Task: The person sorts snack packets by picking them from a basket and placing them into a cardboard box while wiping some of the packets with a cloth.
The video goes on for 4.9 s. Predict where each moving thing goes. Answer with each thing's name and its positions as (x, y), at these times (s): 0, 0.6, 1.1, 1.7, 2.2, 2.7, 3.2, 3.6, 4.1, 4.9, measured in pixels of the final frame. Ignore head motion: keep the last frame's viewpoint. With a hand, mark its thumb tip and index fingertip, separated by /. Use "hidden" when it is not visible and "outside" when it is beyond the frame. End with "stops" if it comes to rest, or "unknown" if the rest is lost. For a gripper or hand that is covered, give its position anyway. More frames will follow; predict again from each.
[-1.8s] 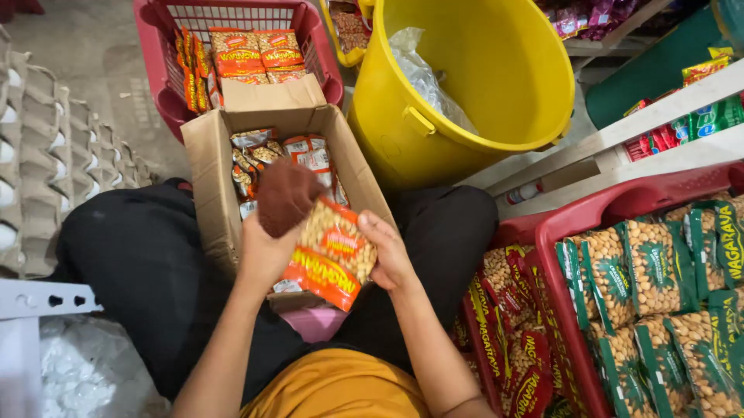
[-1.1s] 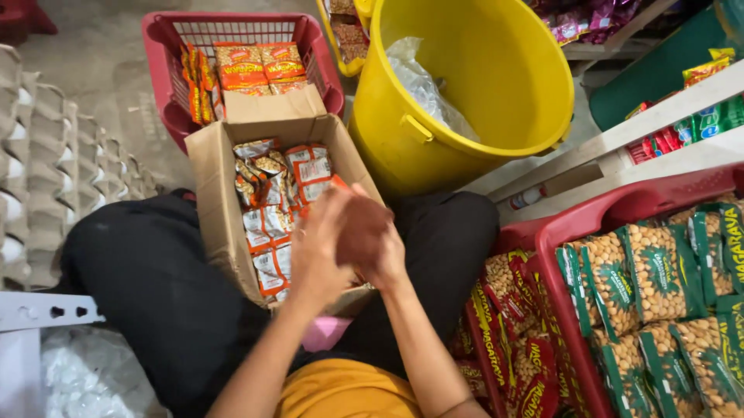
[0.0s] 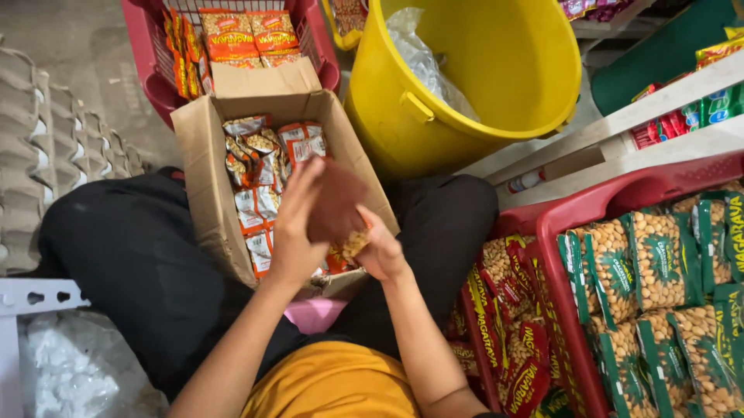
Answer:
brown cloth: (335, 203) (348, 203) (360, 214) (381, 209) (369, 234) hidden hidden hidden hidden hidden
orange Nagaraya nut packet: (346, 242) (366, 197) (368, 195) (367, 238) (354, 195) (354, 210) (346, 211) (339, 219) (340, 215) (350, 216)
left hand: (330, 229)/(336, 183) (344, 234)/(338, 179) (331, 226)/(348, 183) (348, 209)/(360, 180) (379, 251)/(392, 228) (319, 223)/(306, 185) (328, 204)/(318, 221) (341, 223)/(342, 213) (336, 217)/(329, 208) (335, 209)/(335, 194)
right hand: (373, 230)/(344, 201) (381, 199)/(351, 184) (397, 199)/(356, 183) (388, 222)/(375, 210) (423, 182)/(378, 186) (366, 211)/(363, 192) (365, 200)/(359, 192) (349, 216)/(348, 207) (353, 215)/(347, 207) (352, 217)/(356, 206)

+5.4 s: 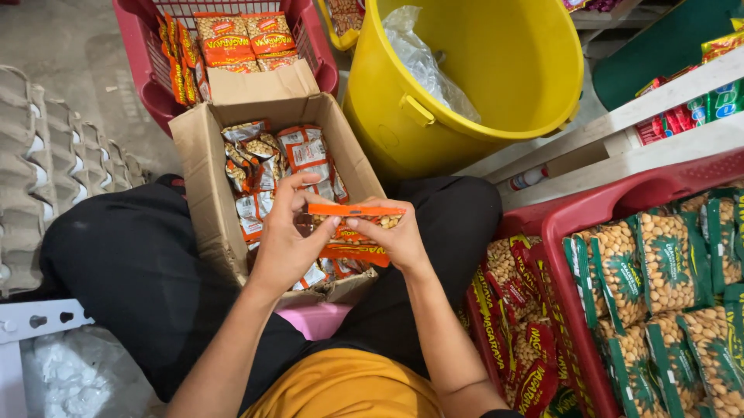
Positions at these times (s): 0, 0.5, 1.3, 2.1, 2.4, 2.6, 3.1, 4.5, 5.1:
brown cloth: hidden hidden hidden (272, 266) (272, 266) (272, 266) (272, 266) (262, 258) (285, 221)
orange Nagaraya nut packet: (353, 230) (355, 229) (327, 212) (283, 170) (194, 119) (195, 50) (281, 104) (279, 73) hidden
left hand: (335, 217)/(317, 178) (336, 220)/(333, 223) (330, 219)/(316, 192) (282, 181)/(269, 163) (203, 140)/(195, 132) (202, 76)/(196, 75) (270, 107)/(271, 108) (276, 235)/(259, 226) (270, 241)/(263, 211)
right hand: (350, 224)/(351, 217) (356, 221)/(358, 205) (365, 187)/(352, 186) (296, 176)/(296, 165) (250, 113)/(263, 95) (273, 143)/(276, 133) (260, 154)/(270, 133) (269, 141)/(278, 110) (297, 211)/(296, 207)

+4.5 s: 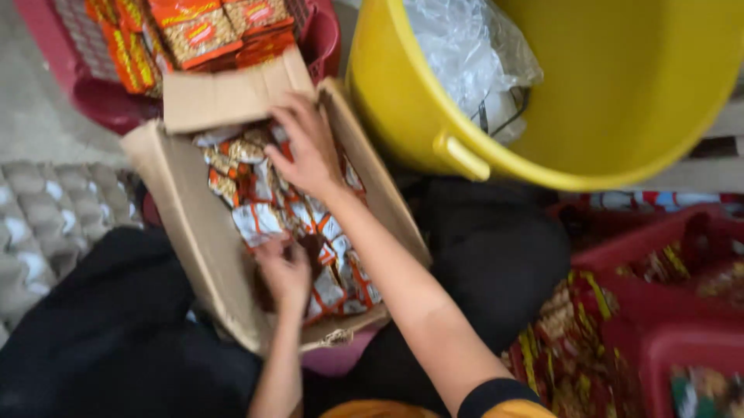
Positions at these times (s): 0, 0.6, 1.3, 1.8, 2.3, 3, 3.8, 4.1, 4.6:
brown cloth: (282, 271) (303, 263) (284, 302) (324, 310) (336, 311) (362, 339) (300, 322) (303, 344) (371, 344)
orange Nagaraya nut packet: hidden (334, 203) (344, 206) (364, 223) (380, 234) (372, 252) (362, 279) (367, 322) (374, 264)
left hand: (294, 240)/(274, 232) (289, 281)/(275, 252) (310, 331)/(297, 284) (354, 316)/(350, 280) (389, 314)/(369, 265) (405, 336)/(388, 292) (322, 305)/(296, 260) (323, 323)/(311, 280) (393, 359)/(392, 317)
right hand: (268, 148)/(272, 108) (313, 194)/(311, 187) (340, 231)/(332, 201) (353, 252)/(341, 229) (354, 279)/(345, 240) (453, 259)/(362, 242) (412, 283)/(423, 212) (394, 296)/(378, 270) (404, 268)/(360, 238)

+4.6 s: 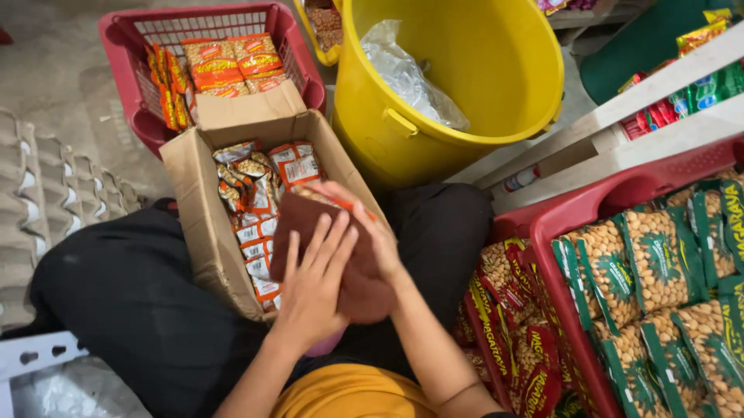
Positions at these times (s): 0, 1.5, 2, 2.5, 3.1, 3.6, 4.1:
brown cloth: (331, 255) (254, 217) (310, 220) (328, 231) (314, 233) (325, 273) (316, 279)
orange Nagaraya nut packet: (337, 203) (320, 223) (333, 252) (342, 234) (354, 210) (350, 216) (343, 232)
left hand: (353, 296)/(347, 225) (262, 221)/(241, 208) (329, 233)/(312, 180) (359, 257)/(351, 203) (338, 257)/(324, 201) (350, 317)/(347, 259) (342, 302)/(325, 257)
right hand: (359, 203)/(328, 185) (319, 217)/(296, 192) (348, 222)/(296, 216) (379, 217)/(321, 217) (383, 195)/(342, 187) (398, 202)/(350, 196) (390, 208)/(339, 202)

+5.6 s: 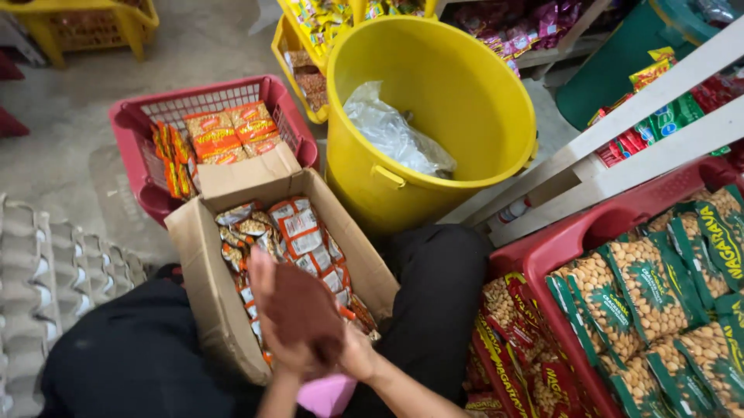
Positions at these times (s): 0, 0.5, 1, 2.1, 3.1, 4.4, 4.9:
brown cloth: (302, 309) (319, 311) (278, 279) (290, 337) stops
orange Nagaraya nut packet: (346, 316) (358, 305) (334, 326) (370, 270) (324, 287) (323, 293) (330, 268)
left hand: (313, 319)/(268, 261) (340, 310)/(291, 275) (283, 292)/(260, 273) (312, 328)/(288, 275) (320, 304)/(318, 294) (320, 288)/(320, 283) (313, 283)/(303, 256)
right hand: (348, 341)/(324, 351) (354, 297)/(320, 292) (356, 302)/(319, 304) (399, 260)/(370, 251) (345, 299)/(343, 288) (340, 291)/(336, 282) (342, 272)/(344, 262)

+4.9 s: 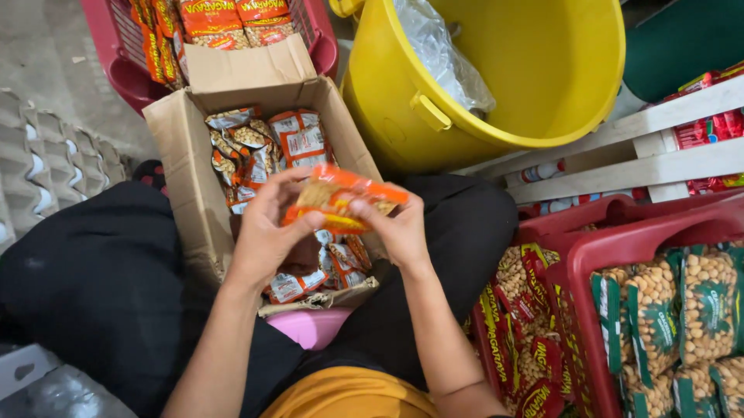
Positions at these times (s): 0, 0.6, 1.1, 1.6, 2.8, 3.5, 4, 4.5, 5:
brown cloth: (298, 253) (298, 253) (298, 253) (298, 253) (272, 237) (336, 259) (250, 199) (287, 176) (330, 204)
orange Nagaraya nut packet: (343, 200) (179, 90) (268, 27) (279, 84) hidden hidden hidden hidden hidden
orange Nagaraya nut packet: hidden hidden hidden hidden (302, 150) (312, 151) (328, 147) (334, 193) (363, 214)
left hand: (324, 215)/(314, 181) (184, 95)/(158, 77) (266, 39)/(255, 25) (276, 91)/(278, 91) (303, 230)/(240, 226) (326, 257)/(329, 250) (228, 212)/(237, 201) (294, 163)/(283, 138) (326, 180)/(315, 165)
right hand: (354, 205)/(357, 194) (258, 127)/(268, 72) (241, 122)/(261, 111) (257, 124)/(269, 104) (312, 190)/(317, 185) (297, 166)/(321, 143) (348, 143)/(324, 139) (338, 191)/(301, 166) (376, 200)/(331, 191)

